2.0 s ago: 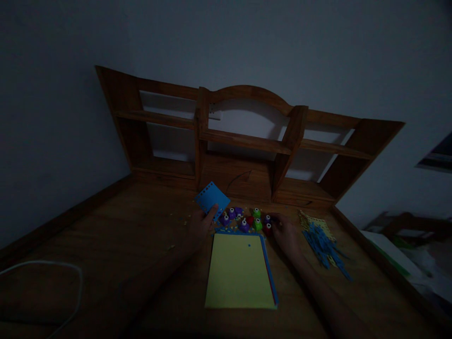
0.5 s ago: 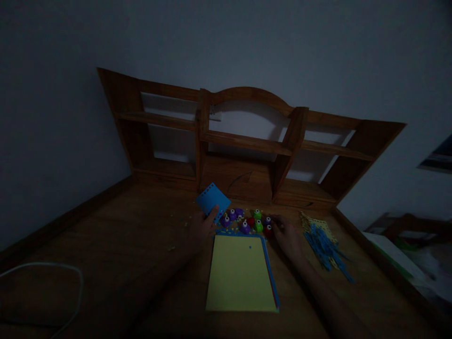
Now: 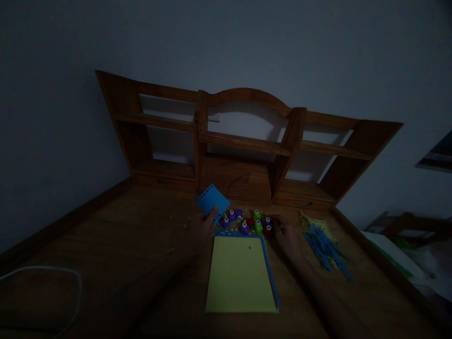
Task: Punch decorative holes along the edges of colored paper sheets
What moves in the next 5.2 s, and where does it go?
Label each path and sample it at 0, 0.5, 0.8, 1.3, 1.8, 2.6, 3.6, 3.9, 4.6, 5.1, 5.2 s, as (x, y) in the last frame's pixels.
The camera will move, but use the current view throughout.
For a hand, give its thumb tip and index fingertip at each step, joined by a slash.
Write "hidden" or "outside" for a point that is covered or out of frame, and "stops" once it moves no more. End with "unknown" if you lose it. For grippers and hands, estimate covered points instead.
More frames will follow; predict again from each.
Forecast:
small blue paper sheet with punched edges: (213, 202) (213, 201) (214, 202) (213, 202) (212, 201) (228, 209) (230, 210) (229, 211) (229, 211) (231, 214) (231, 215)
purple craft punch: (239, 214) (239, 214) (239, 214) (239, 214) (241, 200) (251, 220) (243, 226) stops
left hand: (217, 209)/(211, 227) (217, 209)/(211, 227) (218, 209)/(211, 225) (217, 209)/(212, 222) (217, 208)/(212, 220) (227, 218)/(222, 235) (232, 223)/(230, 236) (232, 223)/(228, 237) (232, 225)/(227, 239) stops
right hand: (277, 224)/(270, 217) (276, 223)/(269, 217) (277, 220)/(273, 213) (243, 218)/(237, 210) (245, 205)/(244, 199) (256, 222)/(252, 216) (249, 225)/(245, 225) stops

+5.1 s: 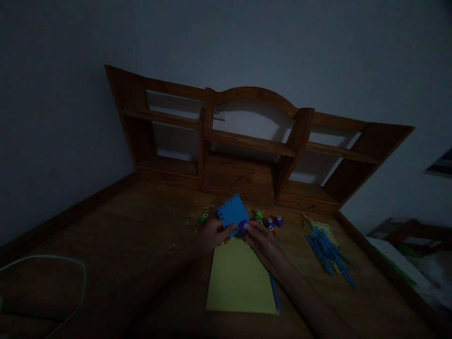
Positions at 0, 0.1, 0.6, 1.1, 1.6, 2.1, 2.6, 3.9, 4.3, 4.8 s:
right hand: (250, 228)/(248, 224) (250, 228)/(249, 224) (249, 230)/(248, 227) (248, 231)/(248, 227) (248, 231)/(248, 229) (246, 234)/(246, 230) (245, 235)/(245, 231) (245, 235)/(244, 236) (245, 235)/(243, 235) (246, 235)/(246, 238)

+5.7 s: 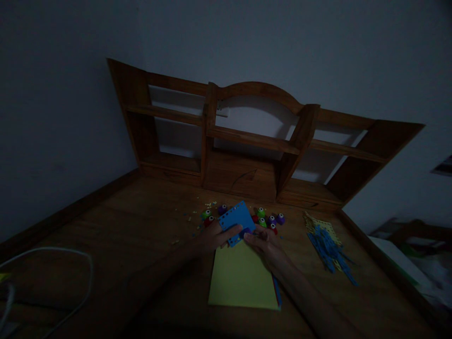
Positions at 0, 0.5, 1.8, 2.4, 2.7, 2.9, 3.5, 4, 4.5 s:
small blue paper sheet with punched edges: (237, 220) (237, 220) (231, 205) (225, 199) (224, 202) (223, 202) (223, 199) stops
purple craft punch: (246, 234) (247, 232) (246, 229) (251, 225) stops
left hand: (239, 229)/(233, 236) (241, 231)/(237, 234) (231, 213)/(223, 231) (231, 211)/(231, 219) (231, 211)/(232, 219) (230, 210)/(232, 219) (230, 210)/(233, 217) (231, 210)/(233, 219) (229, 209)/(227, 222)
right hand: (247, 237)/(245, 232) (247, 235)/(245, 231) (246, 232)/(244, 229) (258, 221)/(255, 214) (258, 221)/(255, 215) (258, 221)/(254, 215) stops

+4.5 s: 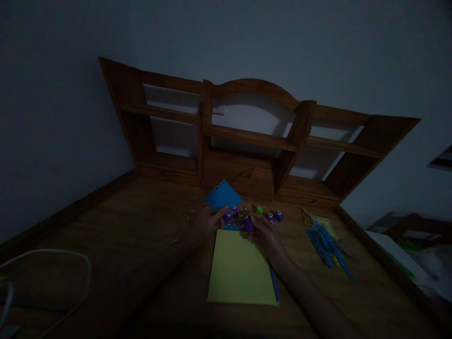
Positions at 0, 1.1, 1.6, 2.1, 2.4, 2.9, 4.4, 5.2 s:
small blue paper sheet with punched edges: (223, 197) (222, 196) (222, 196) (222, 195) (222, 195) (222, 194) (213, 191) (209, 190)
left hand: (227, 207)/(225, 221) (229, 212)/(232, 216) (229, 213)/(232, 217) (229, 211)/(232, 215) (229, 211)/(232, 215) (229, 211)/(232, 215) (223, 204)/(224, 213) (219, 201)/(221, 209)

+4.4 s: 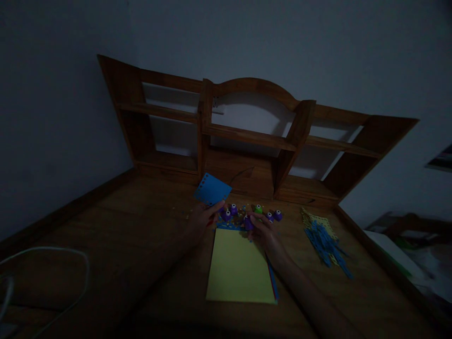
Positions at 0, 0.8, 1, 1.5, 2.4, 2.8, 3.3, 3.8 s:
small blue paper sheet with punched edges: (213, 190) (209, 189) (209, 188) (208, 188) (209, 188) (208, 189) (207, 189) (201, 186)
purple craft punch: (248, 223) (248, 223) (246, 223) (245, 225) (240, 228) (238, 227) (237, 223) (237, 220)
left hand: (223, 203)/(223, 212) (219, 200)/(220, 208) (218, 199)/(220, 207) (219, 200)/(219, 213) (219, 200)/(216, 217) (218, 200)/(213, 218) (217, 199)/(219, 212) (212, 197)/(215, 209)
right hand: (255, 219)/(251, 216) (248, 223)/(249, 217) (245, 227)/(249, 218) (245, 228)/(245, 219) (242, 233)/(238, 221) (244, 233)/(238, 222) (244, 232)/(238, 225) (255, 220)/(251, 217)

